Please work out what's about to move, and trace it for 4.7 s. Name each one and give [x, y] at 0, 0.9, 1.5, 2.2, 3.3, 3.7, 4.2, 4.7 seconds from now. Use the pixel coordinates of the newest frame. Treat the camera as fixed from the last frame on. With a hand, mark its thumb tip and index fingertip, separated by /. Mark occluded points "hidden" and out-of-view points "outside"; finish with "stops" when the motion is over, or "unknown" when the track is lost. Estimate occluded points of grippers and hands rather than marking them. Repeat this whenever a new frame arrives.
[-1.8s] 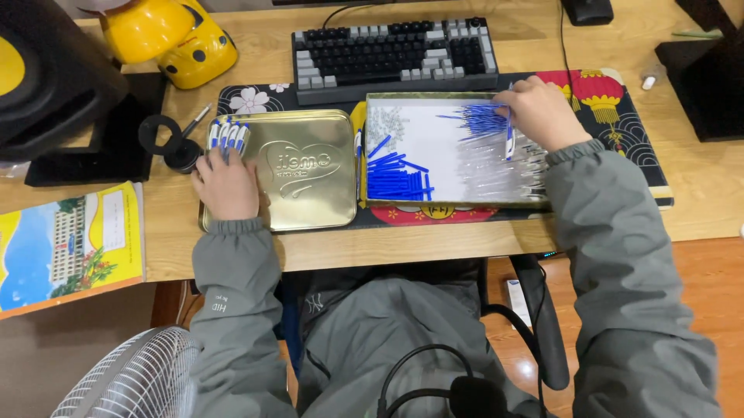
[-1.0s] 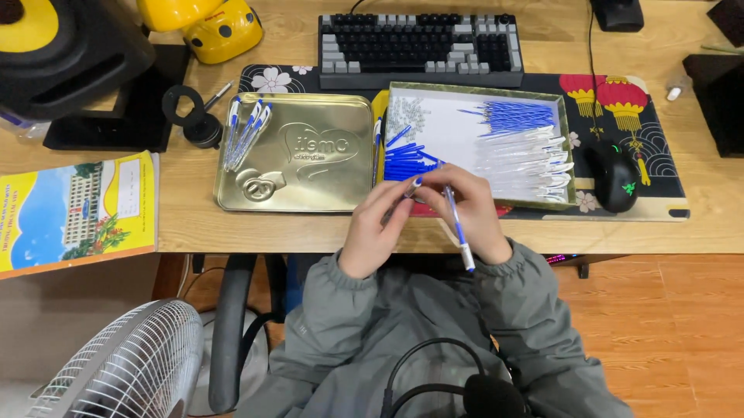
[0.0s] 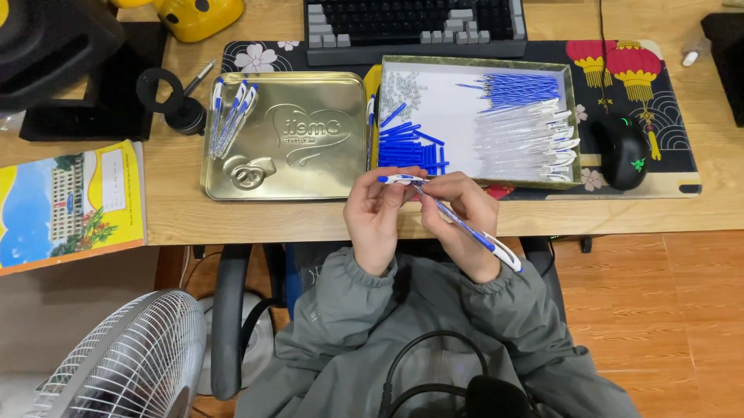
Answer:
blue and white pen: [471, 230] [482, 229] [463, 246] [435, 187] [463, 189] [516, 161] [559, 150] [573, 166]
blue and white pen: [416, 181] [419, 183] [404, 198] [344, 182] [409, 138] [466, 84] hidden hidden
blue pen plunger: [382, 179] [396, 192] [428, 202] hidden hidden hidden hidden hidden
left hand: [397, 182]/[396, 168] [414, 191]/[409, 180] [424, 194]/[425, 190] [345, 175]/[337, 165] [408, 169]/[411, 165] [422, 177]/[422, 162] [403, 174]/[405, 159] [412, 174]/[416, 159]
right hand: [422, 194]/[426, 186] [427, 189]/[427, 188] [419, 201]/[426, 193] [403, 155]/[399, 153] [410, 146]/[421, 144] [451, 110]/[474, 116] [552, 118]/[541, 121] [534, 135]/[529, 119]

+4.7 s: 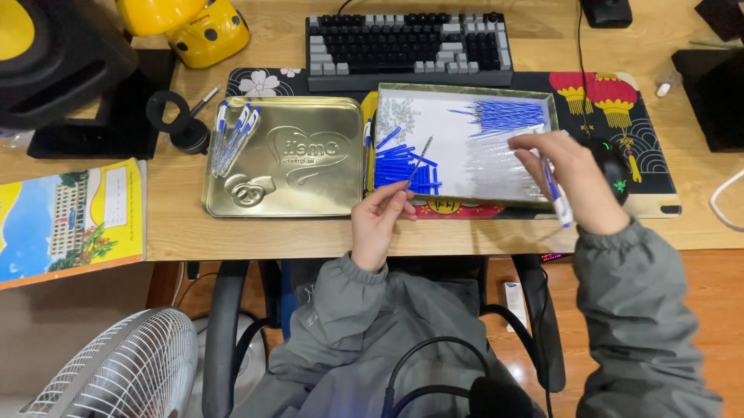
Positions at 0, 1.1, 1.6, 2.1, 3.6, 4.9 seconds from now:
blue and white pen: [553, 188] [560, 193] [417, 124] [497, 153] [439, 219] [461, 241]
blue and white pen: hidden hidden hidden hidden [316, 119] [375, 190]
thin blue ink refill: [418, 165] [371, 153] [366, 153] [457, 103] hidden hidden
left hand: [404, 195]/[408, 181] [366, 183]/[368, 172] [363, 185]/[363, 175] [353, 168]/[356, 151] [306, 139]/[305, 129] [386, 179]/[390, 164]
right hand: [516, 160]/[512, 145] [525, 148]/[523, 155] [410, 100]/[416, 102] [454, 118]/[448, 110] [406, 184]/[395, 183] [415, 194]/[417, 191]

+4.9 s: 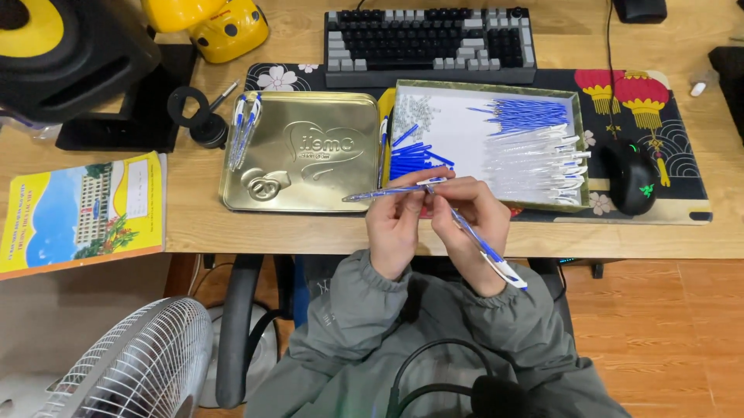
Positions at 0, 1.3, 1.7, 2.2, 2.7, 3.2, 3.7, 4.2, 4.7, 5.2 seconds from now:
blue and white pen: [482, 245] [449, 203] [459, 202] [503, 181] [576, 191] [602, 204] [577, 204] [618, 184] [573, 185] [574, 197]
blue and white pen: [395, 190] [301, 156] [381, 144] [390, 58] [408, 56] [483, 109] [524, 117] hidden hidden hidden
thin blue ink refill: hidden [356, 160] [400, 143] [454, 123] [521, 149] [533, 174] [528, 178] [536, 177] [524, 177] [475, 115]
left hand: [407, 180]/[412, 164] [310, 161]/[315, 146] [399, 155]/[405, 143] [404, 74]/[411, 71] [407, 80]/[409, 70] [474, 115]/[473, 108] [495, 132]/[496, 126] [500, 184]/[494, 176] [486, 179]/[471, 187] [453, 117]/[452, 123]
right hand: [436, 196]/[439, 192] [425, 179]/[423, 173] [419, 169]/[417, 161] [483, 148]/[482, 150] [563, 158]/[565, 150] [577, 181]/[580, 166] [561, 186]/[562, 175] [594, 138]/[591, 144] [555, 168]/[551, 150] [553, 179]/[551, 159]

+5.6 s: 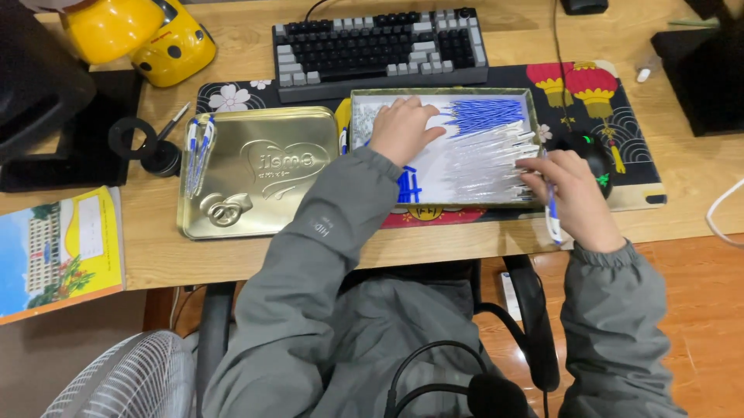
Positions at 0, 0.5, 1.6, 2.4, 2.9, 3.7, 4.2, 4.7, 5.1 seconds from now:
blue and white pen: [551, 207] [531, 221] [471, 277] [467, 280] [468, 269] [393, 212] [433, 207] [519, 166] [521, 173]
blue and white pen: hidden [209, 145] [406, 212] [406, 221] [413, 241] [327, 190] [407, 152] [479, 130] hidden
blue pen plunger: hidden hidden [376, 197] [383, 212] [433, 243] hidden hidden hidden hidden
left hand: [442, 131]/[435, 114] [225, 162]/[203, 151] [394, 210]/[394, 191] [400, 218]/[400, 209] [429, 243]/[429, 231] [279, 205]/[276, 197] [386, 203]/[389, 194] [364, 203]/[370, 193] [364, 203]/[369, 193]
right hand: [523, 181]/[519, 166] [484, 194]/[468, 174] [428, 227]/[426, 221] [427, 226]/[412, 221] [446, 251]/[435, 235] [365, 185]/[364, 181] [393, 162]/[393, 156] [486, 149]/[474, 126] [529, 151]/[497, 146]

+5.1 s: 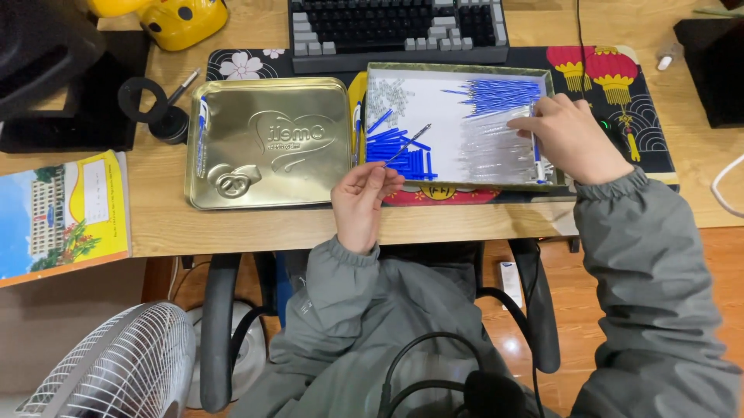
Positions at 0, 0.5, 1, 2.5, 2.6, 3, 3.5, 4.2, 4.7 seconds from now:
blue and white pen: [537, 151] [466, 146] [435, 121] [572, 184] [570, 155] [547, 165] [448, 203] [443, 196] [554, 225]
blue and white pen: [201, 136] [201, 136] [201, 136] [194, 122] [213, 126] [235, 124] [364, 161] [382, 163] [399, 151]
thin blue ink refill: [407, 145] [402, 145] [374, 132] hidden hidden hidden hidden hidden hidden
blue pen plunger: hidden hidden hidden hidden hidden [243, 103] [335, 153] [405, 161] [527, 164]
left hand: [381, 172]/[385, 163] [379, 169]/[381, 164] [359, 163]/[363, 158] [230, 144]/[202, 123] [229, 144]/[203, 126] [240, 132]/[235, 119] [353, 159]/[358, 137] [399, 159]/[396, 148] [424, 148]/[417, 129]
right hand: [547, 129]/[514, 124] [415, 121]/[413, 118] [390, 101]/[381, 110] [576, 161]/[583, 89] [561, 145]/[597, 68] [527, 141]/[557, 59] [387, 169]/[391, 162] [402, 166]/[398, 142] [547, 170]/[541, 150]

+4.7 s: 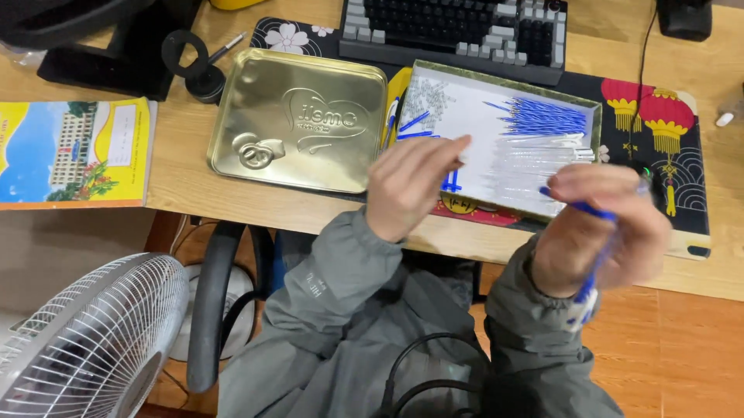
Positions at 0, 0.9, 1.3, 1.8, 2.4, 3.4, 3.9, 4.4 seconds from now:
blue and white pen: [593, 276] [485, 208] [733, 184] [580, 196] [553, 139] [557, 136] [624, 254] [620, 265]
blue and white pen: [443, 168] [466, 150] outside hidden hidden hidden hidden hidden
blue and white pen: [389, 125] [389, 125] [389, 125] [389, 125] [389, 125] [391, 110] [391, 105] hidden
thin blue ink refill: hidden hidden [489, 156] [462, 146] [448, 136] [522, 112] hidden hidden
left hand: [464, 162]/[464, 142] [417, 161]/[426, 153] [445, 184]/[453, 179] [420, 171]/[427, 167] [409, 168]/[415, 165] [399, 138]/[405, 124] [393, 120]/[393, 111] [400, 98]/[395, 104]
right hand: [599, 217]/[596, 194] [450, 151]/[450, 144] [725, 100]/[704, 89] [566, 173]/[567, 168] [500, 86]/[487, 104] [546, 122]/[539, 115] [595, 203]/[581, 203] [630, 222]/[619, 216]

